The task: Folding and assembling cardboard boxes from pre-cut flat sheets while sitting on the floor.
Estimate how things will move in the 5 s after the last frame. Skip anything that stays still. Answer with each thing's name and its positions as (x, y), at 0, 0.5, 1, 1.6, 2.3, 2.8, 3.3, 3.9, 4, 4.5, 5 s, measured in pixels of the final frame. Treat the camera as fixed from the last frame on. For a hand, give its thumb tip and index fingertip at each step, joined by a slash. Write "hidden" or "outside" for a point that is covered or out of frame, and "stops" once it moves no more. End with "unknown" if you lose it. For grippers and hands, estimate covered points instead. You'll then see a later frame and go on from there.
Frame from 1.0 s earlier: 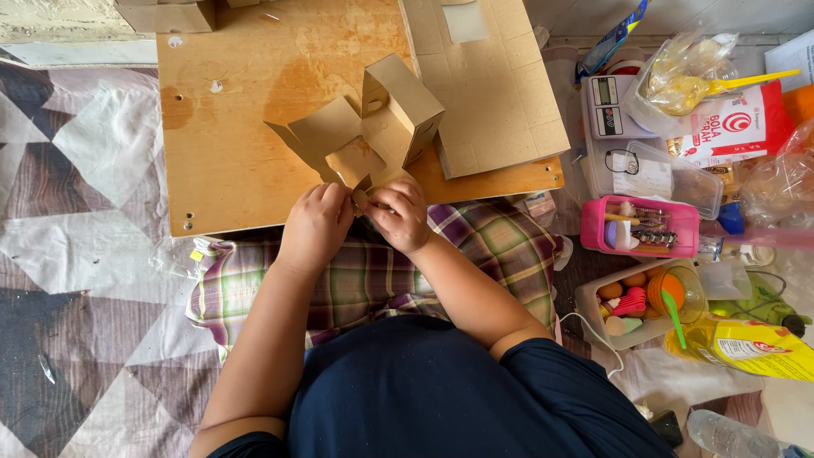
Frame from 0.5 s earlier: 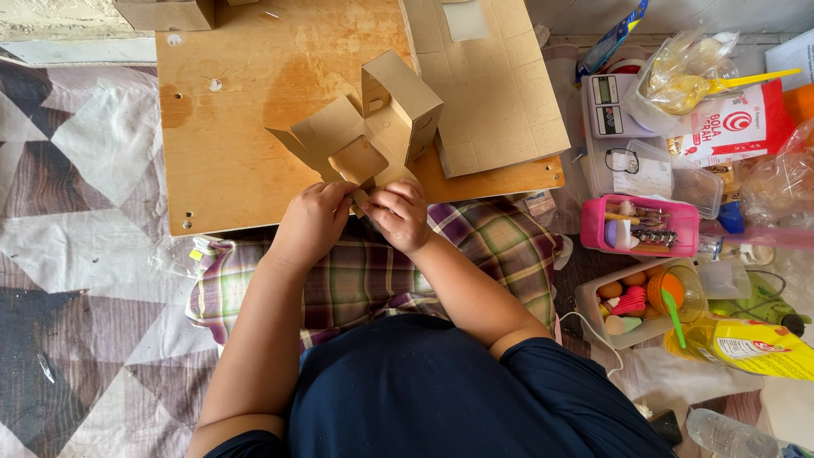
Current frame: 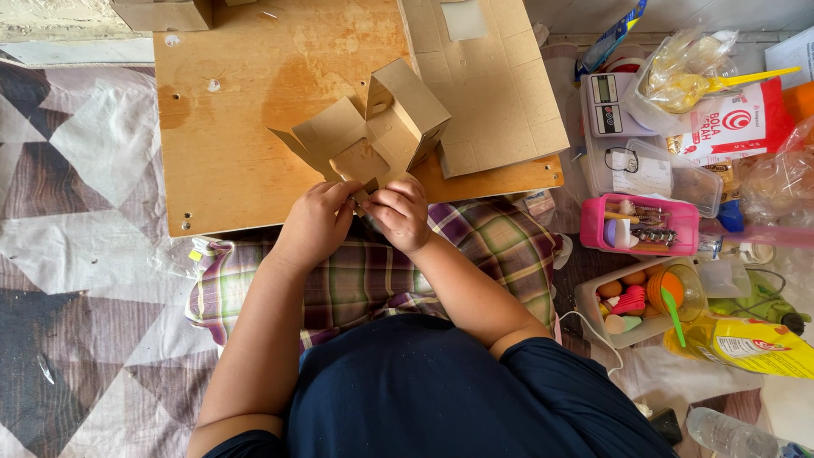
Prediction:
brown cardboard box with window: (369, 134) (370, 133) (375, 130) (374, 130) (378, 133) (363, 131) (366, 130) (367, 127) (369, 126) (363, 123) (348, 132)
left hand: (349, 202)/(360, 188) (350, 203)/(362, 193) (364, 211)/(366, 194) (366, 213)/(349, 205) (354, 204)/(351, 201) (350, 219)/(346, 189) (356, 190)/(349, 200) (360, 196)/(357, 192) (364, 191)/(365, 186) (388, 218)/(372, 172) (341, 227)/(347, 188)
right hand: (360, 200)/(365, 209) (363, 197)/(365, 204) (367, 192)/(371, 203) (352, 202)/(357, 199) (355, 194)/(365, 197) (375, 189)/(392, 200) (401, 176)/(404, 187) (406, 170)/(409, 174) (413, 178)/(409, 172) (393, 180)/(403, 184) (412, 170)/(394, 162)

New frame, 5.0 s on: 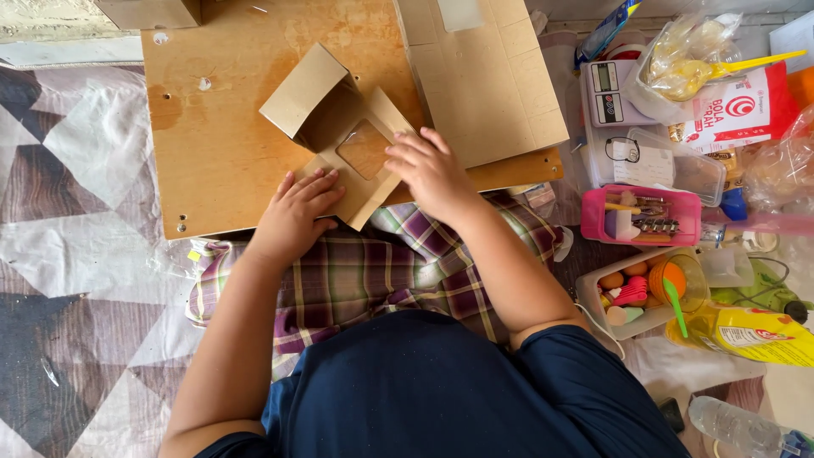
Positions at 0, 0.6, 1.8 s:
brown cardboard box with window: (341, 135) (332, 152) (327, 130)
left hand: (337, 231)/(342, 192) (347, 216)/(351, 202) (366, 199)/(369, 192)
right hand: (406, 171)/(388, 164) (380, 188)/(389, 187) (374, 174)/(375, 180)

